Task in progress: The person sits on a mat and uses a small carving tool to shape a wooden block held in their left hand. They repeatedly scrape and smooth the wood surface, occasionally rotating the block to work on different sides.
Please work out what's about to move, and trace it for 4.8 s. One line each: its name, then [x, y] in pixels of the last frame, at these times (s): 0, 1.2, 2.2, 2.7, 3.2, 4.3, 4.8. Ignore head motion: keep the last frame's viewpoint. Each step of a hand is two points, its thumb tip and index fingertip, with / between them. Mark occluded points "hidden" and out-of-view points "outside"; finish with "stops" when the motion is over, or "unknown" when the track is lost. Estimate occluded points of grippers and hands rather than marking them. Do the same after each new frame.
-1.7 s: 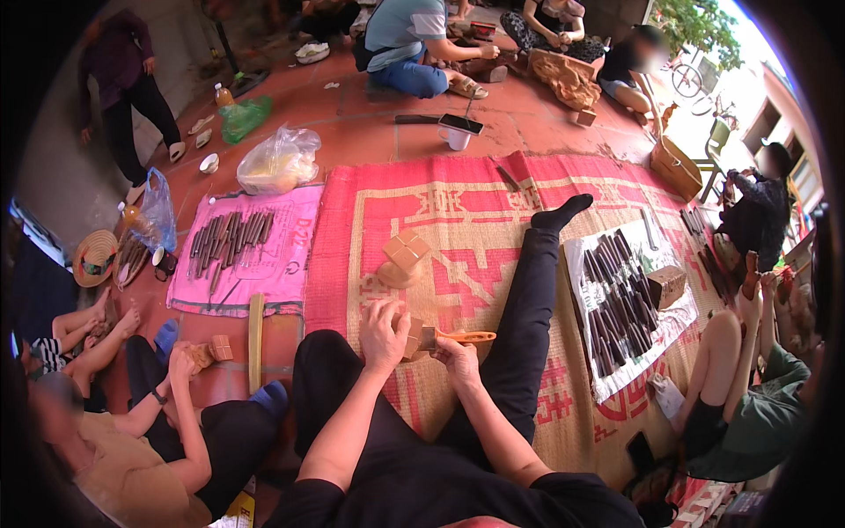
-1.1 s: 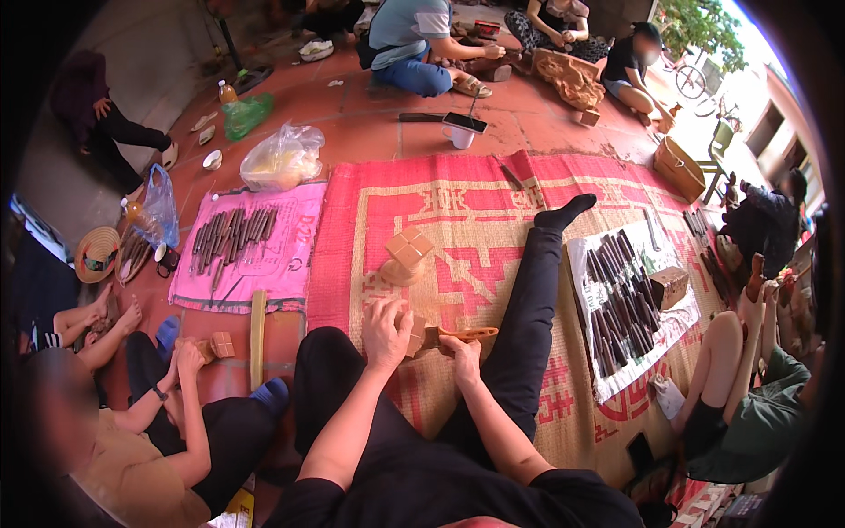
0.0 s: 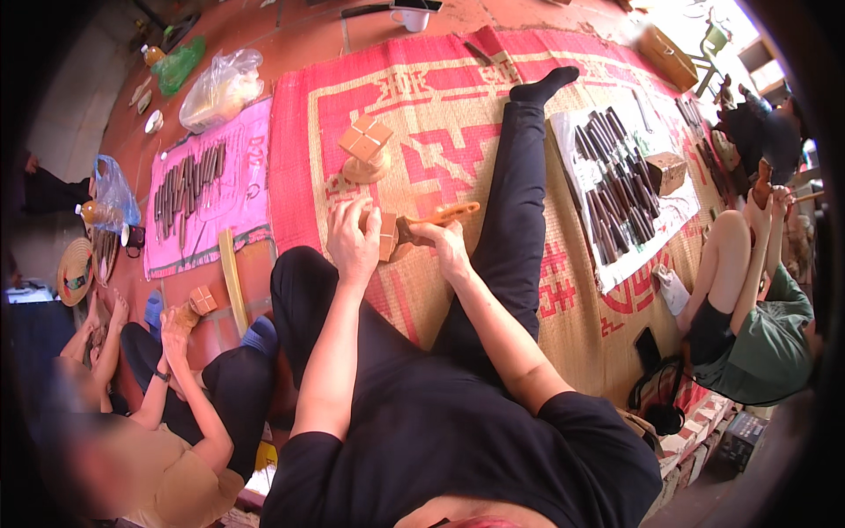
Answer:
brush with orange wooden handle: [436, 220] [427, 198] [427, 184] [434, 183] [432, 192] [436, 192] [434, 185]
right hand: [418, 224]/[418, 227] [416, 207]/[416, 206] [411, 195]/[414, 193] [422, 190]/[420, 191] [418, 202]/[417, 201] [420, 200]/[420, 199] [423, 194]/[420, 191]

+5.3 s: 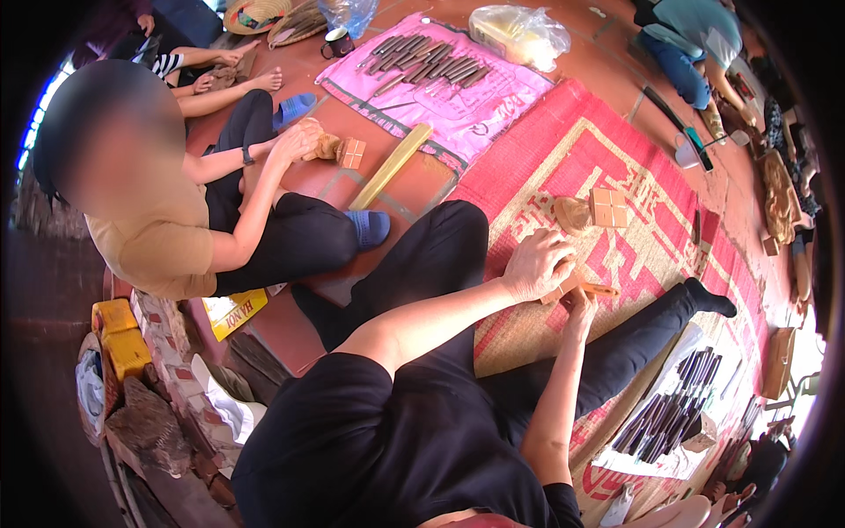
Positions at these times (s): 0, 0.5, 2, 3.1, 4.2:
right hand: [575, 283]/[574, 281] [588, 273]/[586, 268] [580, 288]/[581, 284] [580, 280]/[581, 275] [582, 271]/[579, 266]

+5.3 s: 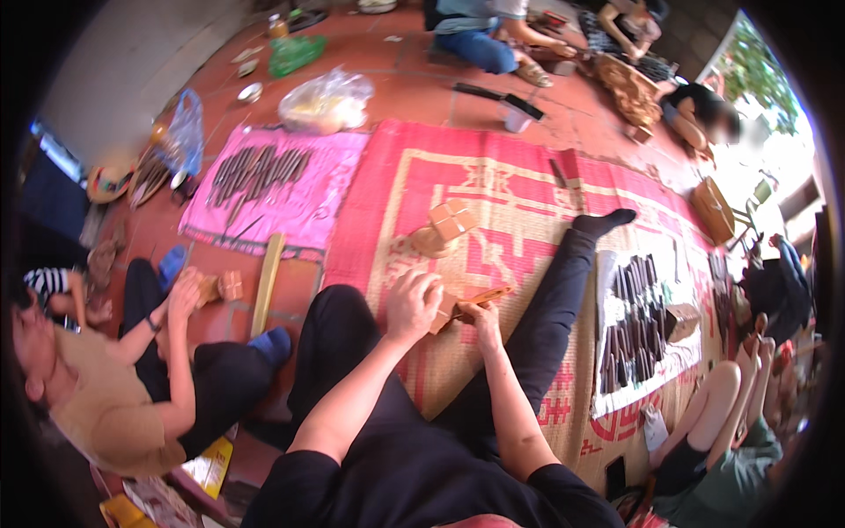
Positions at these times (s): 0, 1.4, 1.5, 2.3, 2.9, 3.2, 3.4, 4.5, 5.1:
left hand: [440, 287]/[438, 279] [431, 278]/[429, 271] [431, 278]/[429, 271] [435, 278]/[431, 272] [428, 277]/[427, 269] stops
right hand: [464, 301]/[464, 298] [461, 304]/[460, 298] [464, 304]/[463, 298] [461, 311]/[459, 309] [457, 308]/[455, 304] [458, 310]/[456, 309] [453, 310]/[448, 309] [456, 314]/[457, 314] [455, 307]/[452, 309]

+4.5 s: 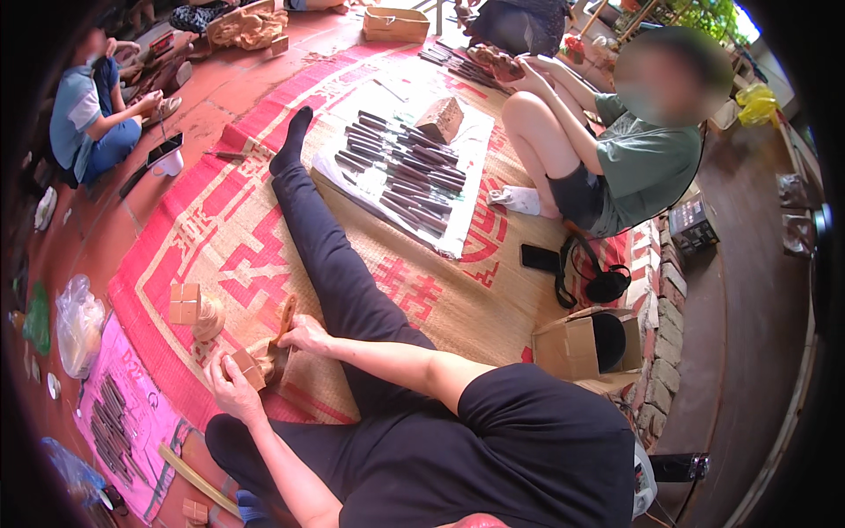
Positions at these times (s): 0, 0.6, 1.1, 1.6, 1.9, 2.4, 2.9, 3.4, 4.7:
brush with orange wooden handle: [284, 326] [277, 326] [280, 321] [273, 320] [274, 317] [276, 324] [273, 315] [269, 326] [261, 318]
right hand: [277, 344]/[280, 342] [268, 343]/[270, 345] [274, 337]/[276, 337] [267, 341]/[266, 342] [264, 335]/[267, 338] [265, 339]/[270, 343] [265, 334]/[268, 334] [262, 342]/[263, 342] [255, 338]/[257, 340]

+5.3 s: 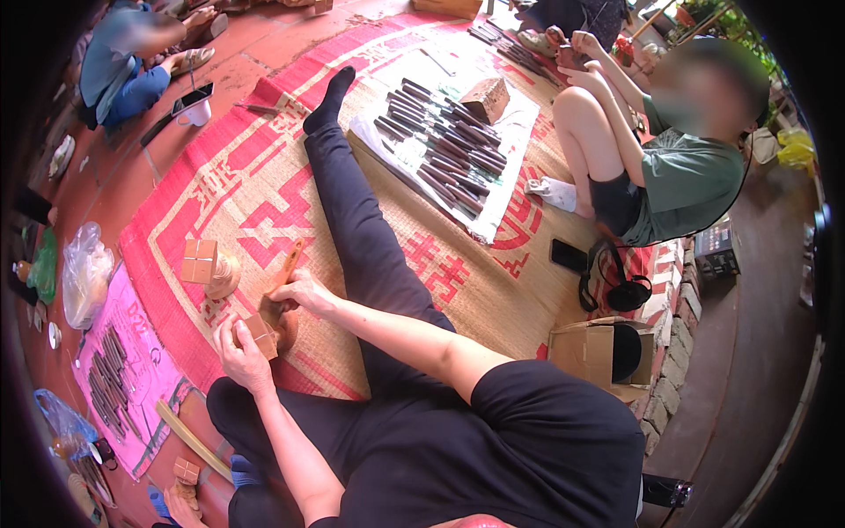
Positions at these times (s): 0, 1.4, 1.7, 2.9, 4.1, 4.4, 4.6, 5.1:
brush with orange wooden handle: [284, 275] [266, 273] [261, 277] [264, 280] [284, 270] [285, 273] [268, 274] [271, 272]
right hand: [273, 296]/[274, 297] [259, 295]/[259, 295] [257, 303]/[259, 299] [259, 302]/[264, 299] [278, 285]/[276, 284] [277, 287]/[276, 285] [267, 289]/[265, 288] [266, 289]/[267, 288]

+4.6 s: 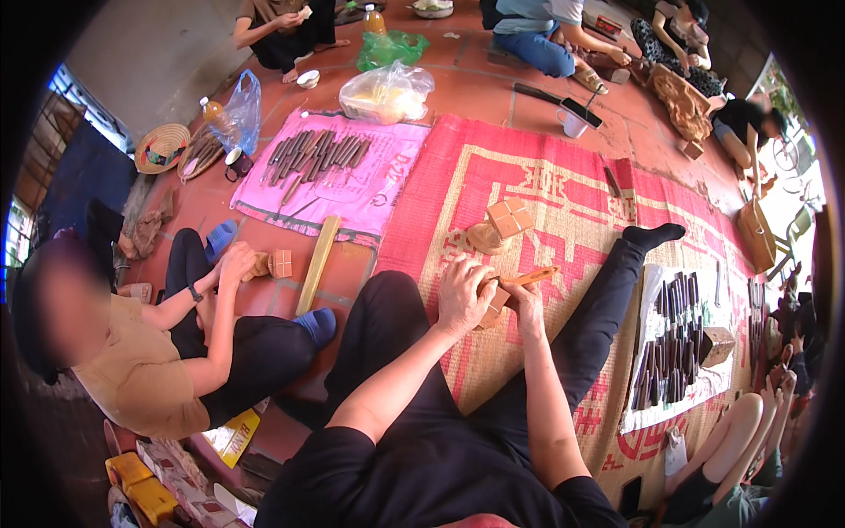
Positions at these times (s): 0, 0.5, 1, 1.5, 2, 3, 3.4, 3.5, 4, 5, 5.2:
brush with orange wooden handle: [522, 279] [522, 279] [526, 283] [530, 299] [528, 292] [523, 279] [512, 269] [510, 277] [507, 266] [520, 271] [526, 279]
right hand: [510, 284]/[507, 281] [507, 282]/[505, 282] [512, 287]/[508, 284] [517, 298]/[515, 297] [516, 294]/[510, 291] [506, 284]/[503, 280] [494, 277]/[493, 273] [492, 284]/[493, 282] [490, 275]/[489, 271] [505, 276]/[501, 274] [507, 281]/[507, 284]

